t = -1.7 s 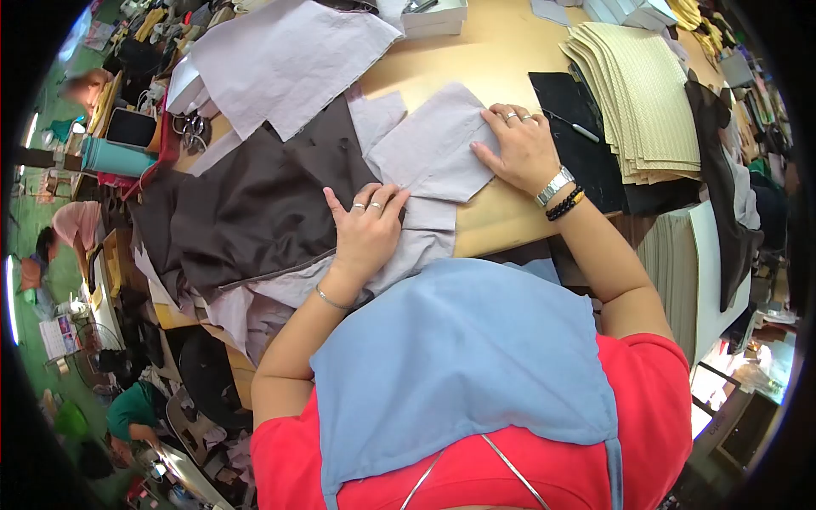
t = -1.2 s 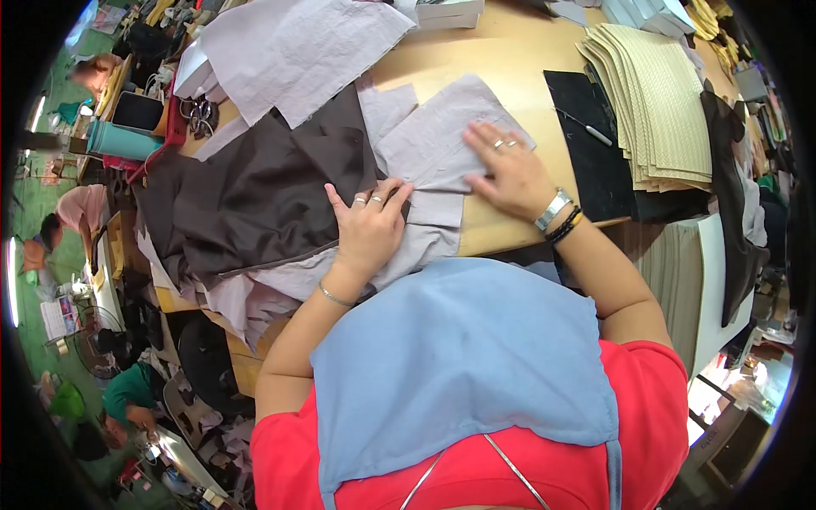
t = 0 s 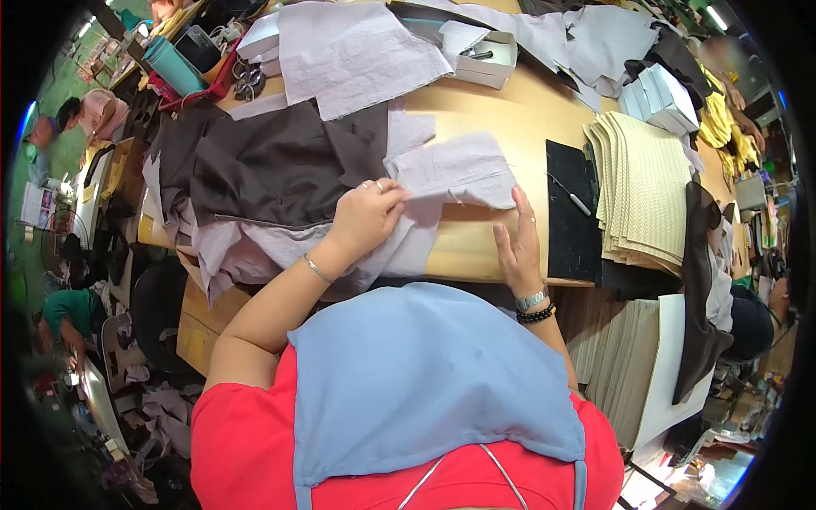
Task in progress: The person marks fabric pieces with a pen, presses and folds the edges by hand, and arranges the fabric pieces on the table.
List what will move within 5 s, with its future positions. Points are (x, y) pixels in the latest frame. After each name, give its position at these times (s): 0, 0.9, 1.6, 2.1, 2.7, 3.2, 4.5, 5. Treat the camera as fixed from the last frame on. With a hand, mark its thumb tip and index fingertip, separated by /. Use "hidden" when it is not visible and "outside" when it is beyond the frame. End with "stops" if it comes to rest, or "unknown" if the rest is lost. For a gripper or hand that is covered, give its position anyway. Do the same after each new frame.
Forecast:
brown and lavender sewn fabric piece: (325, 185) (376, 131) (385, 157) (369, 190) (374, 190) (387, 204) (364, 203) (364, 217)
left hand: (403, 203)/(406, 195) (183, 135)/(141, 100) (351, 227)/(347, 203) (395, 163)/(400, 143) (464, 164)/(468, 152) (417, 163)/(424, 147) (465, 209)/(462, 167) (435, 249)/(442, 187)
right hand: (497, 224)/(517, 188) (548, 29)/(543, 5) (500, 238)/(508, 223) (527, 214)/(529, 209) (501, 171)/(504, 152) (471, 172)/(463, 152) (530, 195)/(527, 193) (525, 220)/(530, 193)

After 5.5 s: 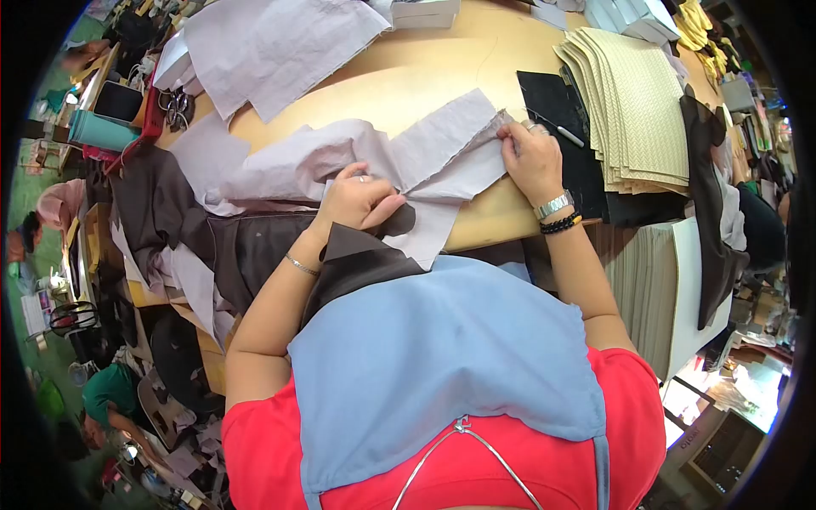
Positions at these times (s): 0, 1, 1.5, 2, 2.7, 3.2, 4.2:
gray marking pen: (564, 133) (564, 133) (564, 133) (546, 135) (493, 134) (478, 134) (472, 145)
left hand: (402, 212)/(386, 204) (399, 219)/(402, 143) (418, 212)/(401, 138) (418, 212)/(401, 138) unknown
right hand: (509, 140)/(506, 135) (436, 214)/(430, 186) (506, 149)/(510, 129) (548, 135)/(537, 103) (472, 141)/(469, 134) (459, 144)/(462, 136) (451, 152)/(457, 146)

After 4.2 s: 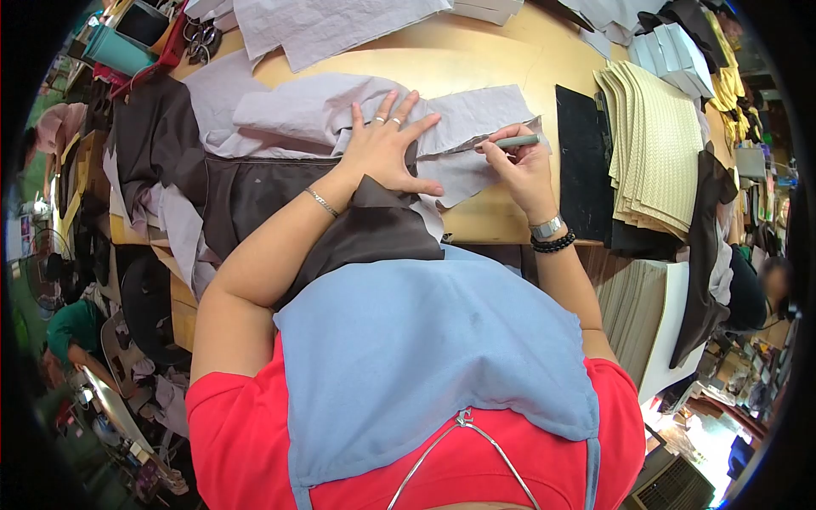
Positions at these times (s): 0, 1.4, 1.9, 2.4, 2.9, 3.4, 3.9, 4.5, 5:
gray marking pen: (506, 143) (526, 138) (487, 142) (533, 139) (499, 140) (482, 141) (466, 147) (574, 150) (539, 135)
right hand: (483, 145)/(489, 140) (501, 138)/(507, 134) (465, 148)/(474, 139) (508, 138)/(518, 135) (475, 145)/(483, 140) (460, 145)/(468, 141) (449, 152)/(453, 147) (551, 142)/(552, 141) (520, 137)/(525, 133)

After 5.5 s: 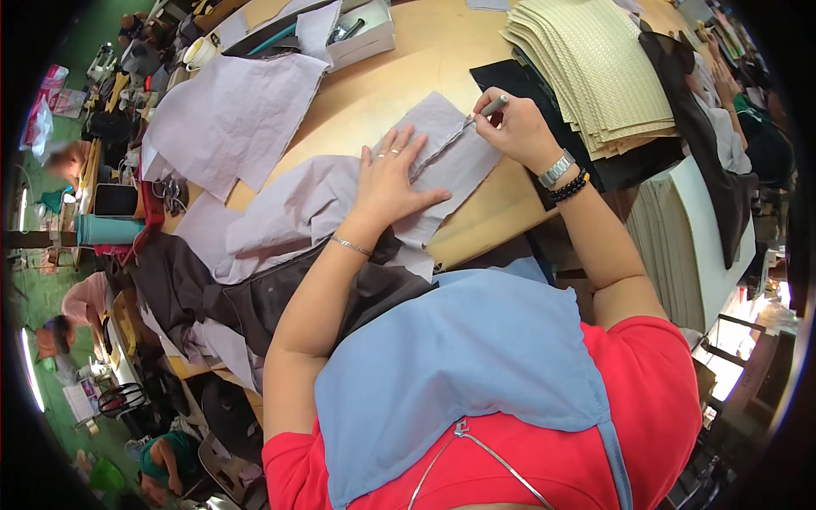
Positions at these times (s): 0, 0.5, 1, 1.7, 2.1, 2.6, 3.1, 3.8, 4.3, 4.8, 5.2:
gray marking pen: (486, 111) (492, 103) (525, 93) stops
left hand: (445, 200)/(419, 138) (444, 199)/(419, 138) (444, 199)/(432, 141) (443, 197)/(439, 147) (445, 196)/(433, 150) (455, 192)/(449, 139) (450, 196)/(442, 148) (450, 194)/(442, 149) (432, 201)/(421, 170) (411, 213)/(404, 191) (402, 221)/(394, 203)
right hand: (475, 118)/(479, 114) (482, 109)/(487, 104) (526, 100)/(526, 86) (471, 149)/(459, 139) (472, 140)/(466, 129) (469, 144)/(461, 134) (467, 148)/(459, 139) (478, 136)/(478, 114) (457, 167)/(446, 151) (456, 176)/(435, 161) (443, 188)/(423, 171)

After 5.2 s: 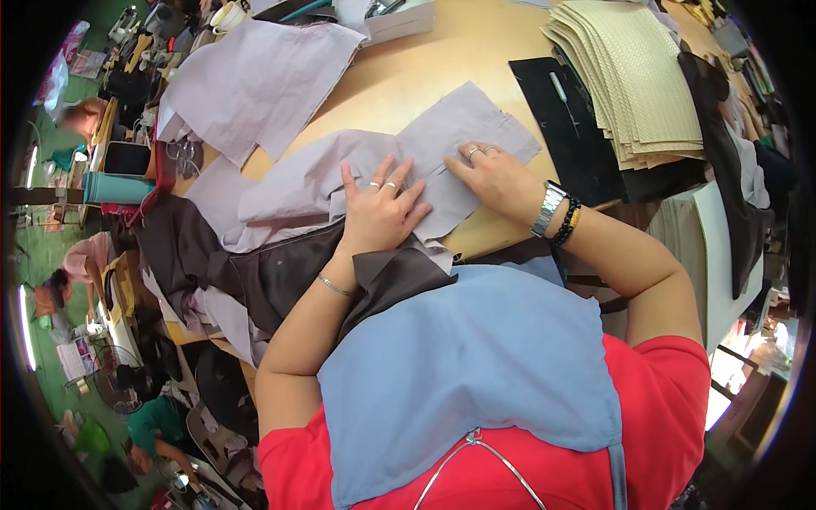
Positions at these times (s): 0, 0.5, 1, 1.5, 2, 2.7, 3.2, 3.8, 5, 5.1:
brown and lavender sewn fabric piece: (344, 222) (344, 222) (344, 222) (344, 222) (344, 222) (344, 222) (344, 222) (344, 222) (319, 252) (310, 253)
left hand: (426, 206)/(419, 186) (420, 216)/(410, 196) (410, 217)/(405, 197) (409, 215)/(403, 194) (407, 216)/(403, 192) (408, 215)/(404, 191) (407, 215)/(404, 198) (405, 216)/(405, 192) (359, 256)/(325, 209) (354, 285)/(311, 234)
right hand: (471, 177)/(453, 157) (456, 193)/(440, 170) (438, 205)/(421, 185) (435, 208)/(418, 188) (433, 229)/(424, 185) (455, 192)/(455, 154) (480, 173)/(482, 134) (426, 227)/(420, 185) (497, 144)/(506, 102) (501, 137)/(507, 100)

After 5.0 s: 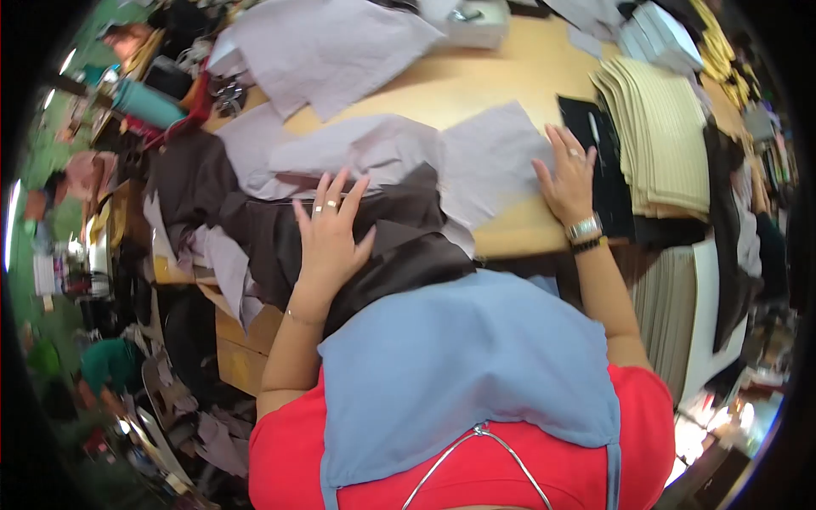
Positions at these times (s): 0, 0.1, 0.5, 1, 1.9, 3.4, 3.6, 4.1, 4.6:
brown and lavender sewn fabric piece: (376, 198) (365, 200) (355, 214) (501, 176) (731, 193) (730, 222) stops
brown and lavender sewn fabric piece: (198, 189) (198, 189) (198, 189) (198, 189) (198, 189) (434, 155) (431, 152) (428, 162) (441, 159)
lavender fabric piece with brown underside: (325, 51) (325, 51) (325, 51) (325, 51) (325, 51) (325, 51) (325, 51) (332, 44) (205, 104)
left hand: (385, 230)/(367, 175) (369, 259)/(342, 198) (333, 211)/(326, 204) (476, 225)/(475, 206) (425, 186)/(424, 168) (316, 63)/(270, 66) (297, 45)/(268, 77) (282, 47)/(280, 58) (79, 100)/(86, 100)
right hand: (533, 162)/(550, 128) (538, 157)/(551, 126) (545, 154)/(552, 127) (484, 192)/(475, 156) (713, 217)/(733, 223) (557, 166)/(556, 165) (554, 170)/(561, 176) (553, 172)/(558, 166) (555, 173)/(557, 175)

